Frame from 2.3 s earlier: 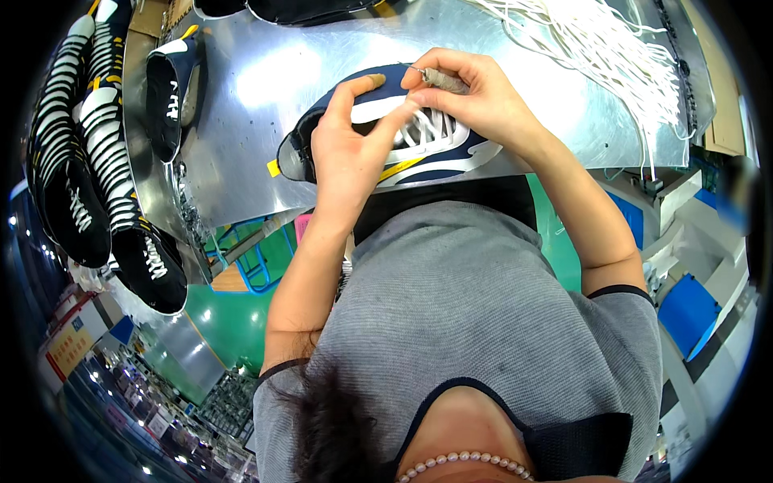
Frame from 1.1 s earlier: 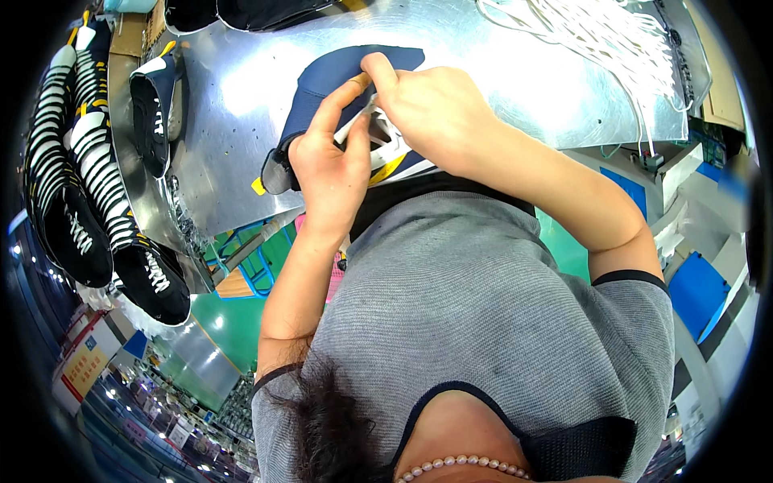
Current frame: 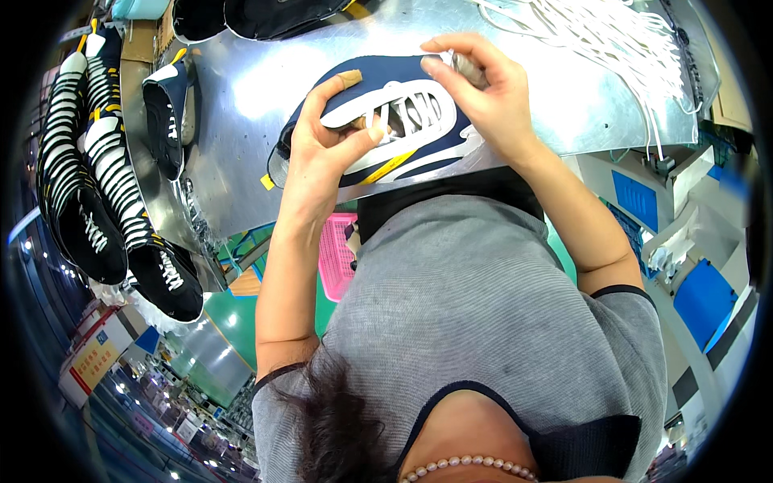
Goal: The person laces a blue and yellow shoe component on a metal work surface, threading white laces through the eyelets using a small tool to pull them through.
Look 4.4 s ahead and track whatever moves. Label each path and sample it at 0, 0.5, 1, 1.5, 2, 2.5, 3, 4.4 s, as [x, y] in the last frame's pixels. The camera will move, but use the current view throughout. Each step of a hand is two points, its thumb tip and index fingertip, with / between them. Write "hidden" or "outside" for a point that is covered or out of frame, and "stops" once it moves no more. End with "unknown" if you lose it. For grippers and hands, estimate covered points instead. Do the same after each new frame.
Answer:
navy, white and yellow shoe upper: [379, 121] [380, 110] [374, 93] [373, 103] [375, 98] [377, 98] [382, 104] [166, 127]
small lacing hook tool: [466, 69] [441, 203] [416, 154] [446, 128] [437, 108] [432, 68] [426, 28] [405, 79]
white shoelace: [408, 115] [391, 117] [399, 91] [401, 96] [391, 86] [406, 84] [418, 94] [159, 150]
left hand: [387, 128]/[358, 82] [374, 92]/[356, 70] [369, 70]/[356, 53] [377, 139]/[369, 116] [401, 125]/[378, 117] [412, 142]/[406, 122] [400, 143]/[376, 106] [193, 79]/[174, 87]
right hand: [428, 70]/[426, 51] [410, 191]/[401, 185] [400, 162]/[396, 150] [412, 132]/[418, 132] [407, 117]/[419, 96] [416, 130]/[428, 126] [414, 36]/[411, 26] [410, 82]/[401, 81]

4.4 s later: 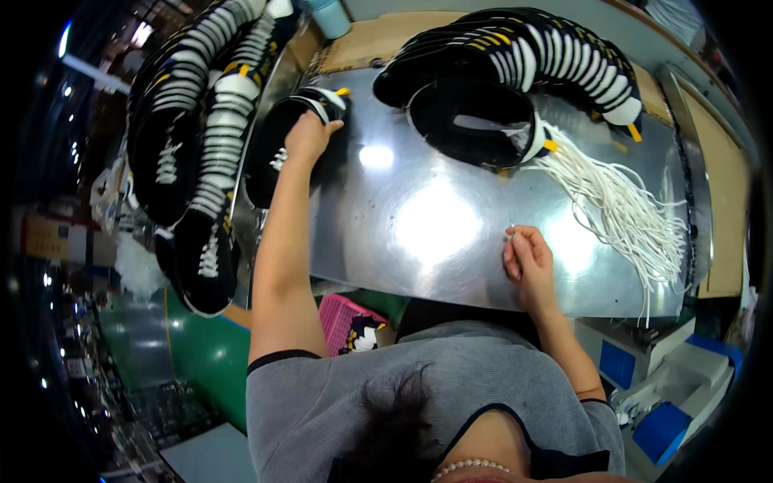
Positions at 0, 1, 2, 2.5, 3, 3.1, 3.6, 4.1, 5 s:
navy, white and yellow shoe upper: [294, 145] [300, 128] stops
navy, white and yellow shoe upper: [478, 123] [412, 150] [449, 238] [460, 213] [457, 223] [456, 223] [446, 238] [454, 225] [468, 178]
small lacing hook tool: [512, 234] [532, 170] [502, 225] [512, 225] [497, 236] [500, 237] [524, 228] [545, 220] [502, 242]
white shoelace: [279, 159] [301, 135] stops
white shoelace: hidden hidden [486, 268] [488, 250] [489, 256] [494, 256] [484, 254] [476, 261] [493, 233]
left hand: [338, 125]/[315, 117] [361, 159]/[387, 128] [435, 253]/[431, 239] [478, 210]/[495, 215] [474, 219]/[483, 218] [475, 219]/[485, 220] [487, 234]/[488, 223] [467, 236]/[468, 226] [470, 217]/[475, 203]
right hand: [515, 238]/[508, 234] [533, 171]/[534, 166] [486, 223]/[483, 225] [493, 220]/[491, 225] [492, 241]/[496, 233] [503, 239]/[504, 233] [505, 232]/[511, 220] [519, 229]/[530, 205] [498, 247]/[477, 252]

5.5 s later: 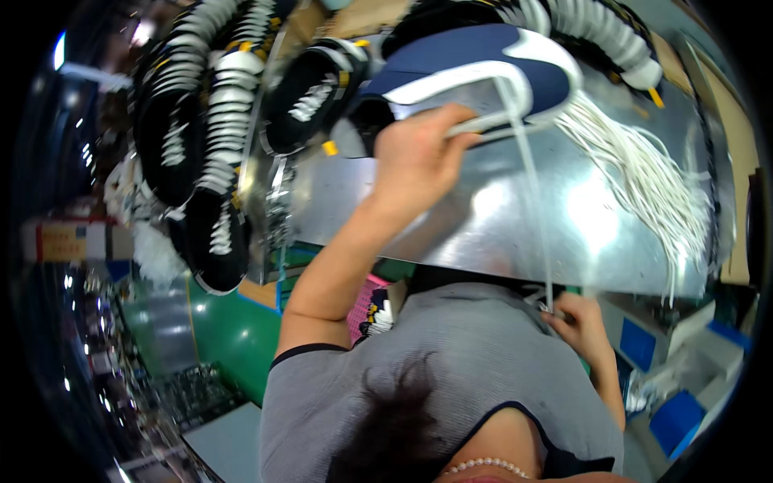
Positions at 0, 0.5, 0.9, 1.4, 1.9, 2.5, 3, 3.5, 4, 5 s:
navy, white and yellow shoe upper: [461, 94] [468, 92] [484, 151] [510, 105] [429, 54] [478, 184] [489, 182] [494, 187] [492, 191] [484, 173]
small lacing hook tool: [556, 313] [555, 303] [525, 296] [544, 178] [544, 186] [544, 195] [540, 184] [526, 211] [639, 200] [573, 190]
white shoelace: [531, 181] [509, 164] [526, 212] [521, 173] [539, 126] [532, 204] [527, 176] [528, 186] [525, 240] [507, 240]
left hand: [478, 137]/[471, 121] [470, 121]/[464, 107] [482, 173]/[478, 159] [509, 153]/[508, 134] [478, 91]/[467, 71] [485, 216]/[481, 197] [511, 192]/[499, 189] [499, 201]/[494, 192] [485, 229]/[506, 220] [480, 187]/[479, 183]
right hand: [545, 317]/[558, 316] [542, 310]/[551, 306] [521, 296]/[528, 287] [522, 181]/[512, 180] [539, 307]/[542, 302] [526, 199]/[527, 184] [527, 184]/[533, 170] [526, 216]/[533, 211] [599, 201]/[600, 188] [549, 186]/[556, 179]

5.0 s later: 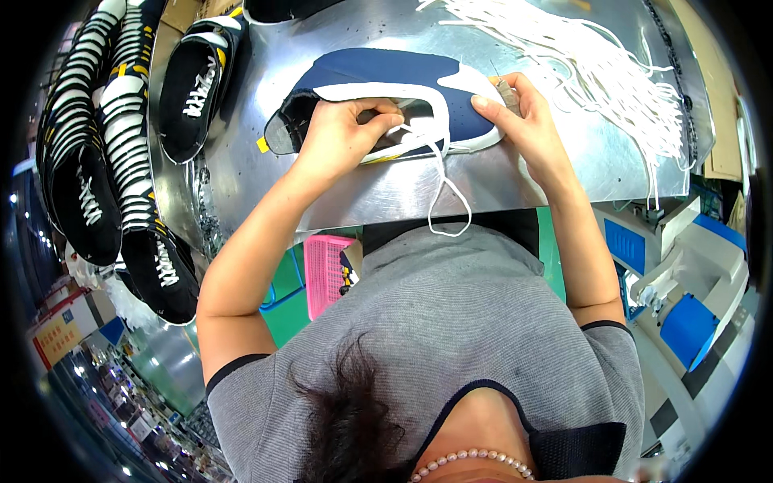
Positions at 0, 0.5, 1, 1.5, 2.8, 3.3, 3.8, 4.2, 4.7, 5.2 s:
navy, white and yellow shoe upper: [389, 106] [434, 95] [456, 85] [420, 102] [431, 107] [424, 123] [426, 111] [433, 115] stops
small lacing hook tool: [508, 97] [550, 100] [529, 100] [483, 78] [485, 65] [470, 63] [510, 97] [473, 151] [466, 148] [483, 156]
white shoelace: [442, 175] [326, 107] [480, 101] [453, 114] [485, 137] [494, 93] [486, 125] [472, 118] [462, 131] [473, 126]
left hand: [393, 123]/[391, 118] [181, 146]/[181, 144] [461, 66]/[464, 55] [435, 56]/[434, 92] [451, 116]/[447, 105] [277, 131]/[305, 99] [431, 143]/[428, 135] [434, 141]/[420, 121] [438, 154]/[434, 136] [447, 148]/[434, 126]
right hand: [476, 100]/[483, 89] [530, 97]/[528, 91] [495, 94]/[490, 74] [458, 80]/[468, 64] [479, 83]/[478, 75] [468, 70]/[477, 63] [501, 100]/[501, 83] [472, 156]/[478, 138] [460, 147]/[469, 138] [484, 161]/[489, 152]

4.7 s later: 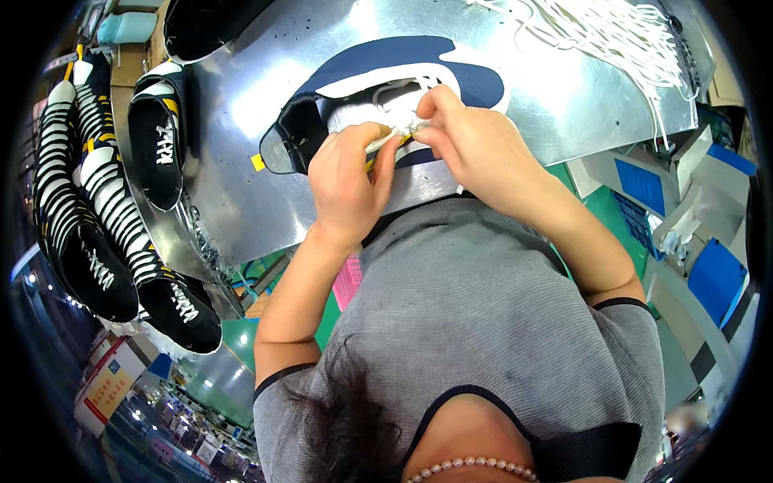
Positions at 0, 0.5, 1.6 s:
navy, white and yellow shoe upper: [384, 104] [383, 101] [381, 120]
small lacing hook tool: [423, 126] [443, 130] [418, 124]
white shoelace: [408, 111] [420, 101] [427, 160]
left hand: [395, 140]/[380, 124] [404, 131]/[379, 112] [409, 162]/[394, 165]
right hand: [415, 127]/[424, 114] [444, 137]/[450, 124] [410, 139]/[399, 124]

